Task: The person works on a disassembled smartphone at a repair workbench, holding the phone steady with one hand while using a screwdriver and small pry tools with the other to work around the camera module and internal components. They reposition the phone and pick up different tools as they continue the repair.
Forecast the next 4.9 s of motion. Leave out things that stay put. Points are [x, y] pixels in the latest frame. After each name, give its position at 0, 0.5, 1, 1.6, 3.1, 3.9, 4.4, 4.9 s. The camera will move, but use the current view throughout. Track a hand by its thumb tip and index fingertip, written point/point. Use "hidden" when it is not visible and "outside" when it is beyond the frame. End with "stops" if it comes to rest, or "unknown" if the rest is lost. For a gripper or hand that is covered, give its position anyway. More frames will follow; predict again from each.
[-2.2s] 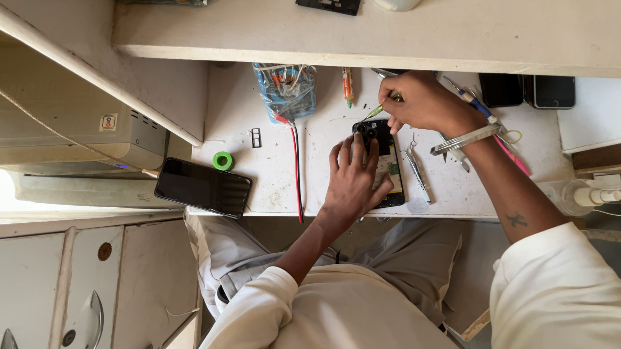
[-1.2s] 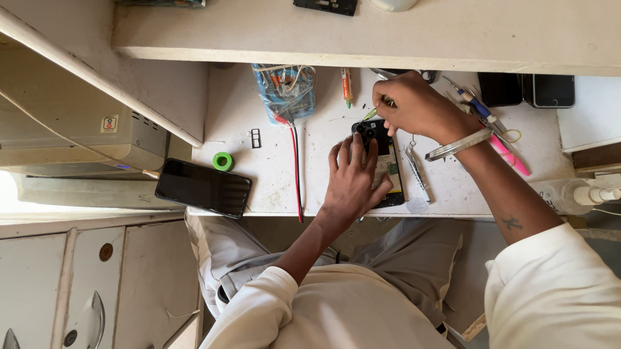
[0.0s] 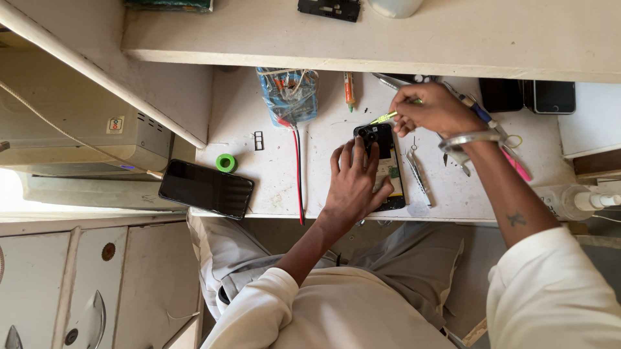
green precision screwdriver: [391, 115] [391, 127] [388, 120] [362, 117] [358, 115] [417, 108] [395, 126] [393, 127]
right hand: [394, 109]/[393, 115] [399, 124]/[396, 128] [388, 121]/[388, 121] [371, 119]/[354, 110] [351, 99]/[356, 104] [413, 112]/[411, 110] [394, 131]/[394, 125] [393, 132]/[391, 126]

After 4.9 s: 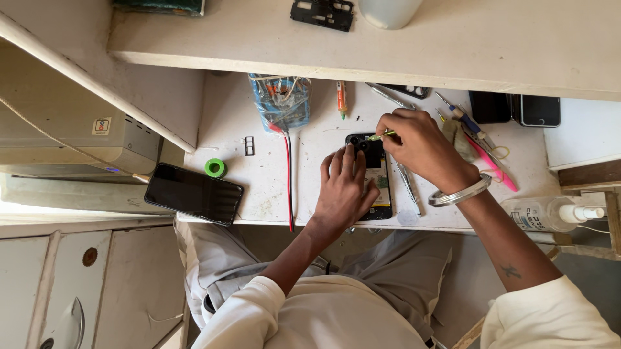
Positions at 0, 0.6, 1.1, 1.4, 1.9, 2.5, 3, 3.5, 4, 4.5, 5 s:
green precision screwdriver: [384, 135] [382, 134] [382, 133] [382, 133] [369, 131] [365, 130] [362, 130] [373, 128] [383, 127] [392, 134] [405, 144]
left hand: [373, 183]/[358, 152] [373, 183]/[358, 152] [373, 183]/[357, 152] [374, 183]/[357, 152] [372, 182]/[357, 151] [373, 182]/[358, 150] [374, 183]/[359, 151] [375, 183]/[361, 153] [376, 181]/[362, 151] [371, 178]/[360, 153] [352, 169]/[346, 153]
right hand: [385, 139]/[382, 134] [383, 140]/[380, 134] [383, 138]/[382, 133] [382, 138]/[381, 132] [374, 123]/[387, 135] [357, 130]/[352, 125] [366, 129]/[361, 121] [364, 119]/[375, 129] [379, 129]/[383, 128] [390, 136]/[392, 133] [404, 144]/[404, 139]

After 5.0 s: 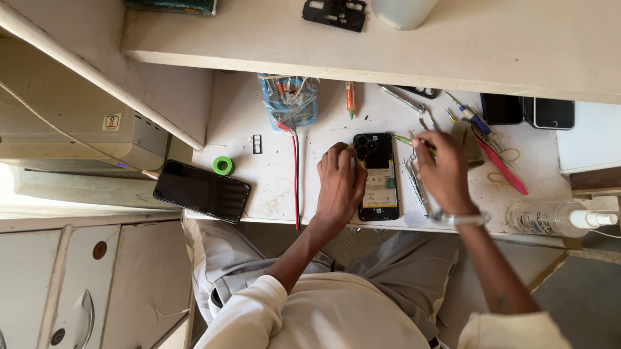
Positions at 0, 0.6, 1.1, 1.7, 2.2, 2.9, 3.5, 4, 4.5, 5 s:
green precision screwdriver: [414, 143] [422, 168] [419, 169] [419, 166] [418, 169] stops
disassembled black smartphone: [376, 176] [364, 169] [361, 166] [362, 165] [360, 165] stops
left hand: [361, 167]/[355, 151] [354, 127]/[352, 130] [355, 134]/[364, 123] [356, 123]/[357, 121] [352, 131]/[360, 124] [345, 124]/[342, 120] [344, 123]/[343, 124] [346, 132]/[359, 126] [344, 124]/[342, 119] [334, 127]/[339, 126]
right hand: [413, 143]/[413, 138] [427, 177]/[428, 172] [423, 174]/[422, 170] [422, 174]/[423, 169] [422, 175]/[422, 170] stops

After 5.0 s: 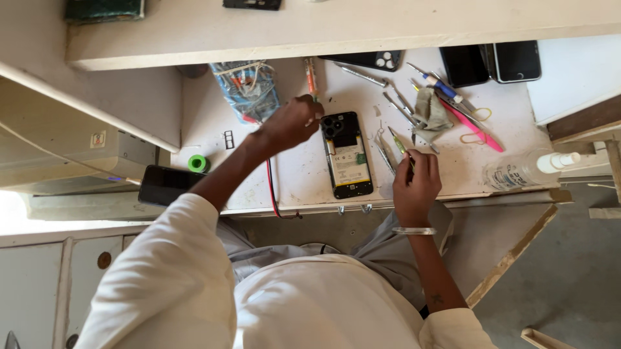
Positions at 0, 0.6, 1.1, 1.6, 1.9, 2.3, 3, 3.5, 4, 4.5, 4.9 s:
left hand: [319, 120]/[324, 118] [332, 116]/[335, 113] [333, 118]/[330, 106] [331, 118]/[329, 105] [334, 118]/[329, 101] [333, 120]/[326, 114] [333, 120]/[327, 113] [337, 120]/[334, 111] [338, 113]/[336, 100] [343, 114]/[348, 107] [334, 124]/[347, 109]

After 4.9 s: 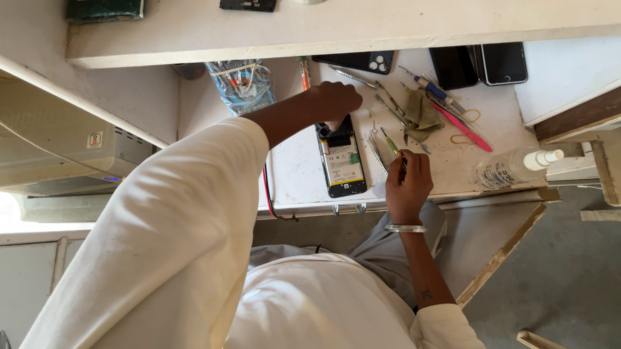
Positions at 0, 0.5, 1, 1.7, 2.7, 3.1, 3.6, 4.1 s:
green precision screwdriver: [397, 151] [396, 151] [398, 145] [413, 157] stops
disassembled black smartphone: [341, 155] [343, 155] [343, 155] [351, 164] [350, 166] [339, 165] [338, 170] [338, 172]
left hand: [328, 127]/[341, 113] [325, 105]/[322, 105] [316, 142]/[309, 135] [348, 177]/[340, 147] [346, 174]/[343, 147] [323, 180]/[343, 158] [324, 179]/[345, 163] [324, 180]/[346, 165]
right hand: [398, 156]/[400, 152] [399, 156]/[400, 152] [398, 156]/[403, 147] [327, 122]/[325, 114] [321, 122]/[324, 119] [339, 115]/[337, 112] [354, 134]/[355, 132] [350, 137]/[350, 136]

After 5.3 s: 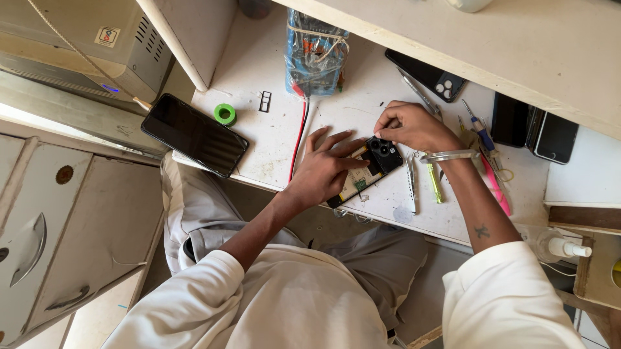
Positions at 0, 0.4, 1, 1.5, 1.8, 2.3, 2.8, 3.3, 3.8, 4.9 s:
green precision screwdriver: [434, 180] [434, 180] [430, 166] [422, 137] [410, 127] [409, 127] [395, 120] [394, 124] [390, 126] [400, 120]
left hand: [339, 174]/[367, 167] [343, 171]/[366, 160] [351, 170]/[363, 143] [360, 170]/[364, 140] [361, 171]/[365, 142] [361, 171]/[366, 142] [363, 172]/[366, 143] [362, 173]/[367, 143] [363, 173]/[367, 144] [358, 173]/[365, 143]
right hand: [377, 135]/[378, 134] [422, 161]/[424, 158] [429, 183]/[438, 179] [430, 139]/[431, 132] [417, 130]/[414, 123] [417, 130]/[414, 123] [397, 108]/[402, 108] [398, 123]/[396, 119] [394, 124]/[392, 127] [393, 128]/[392, 110]

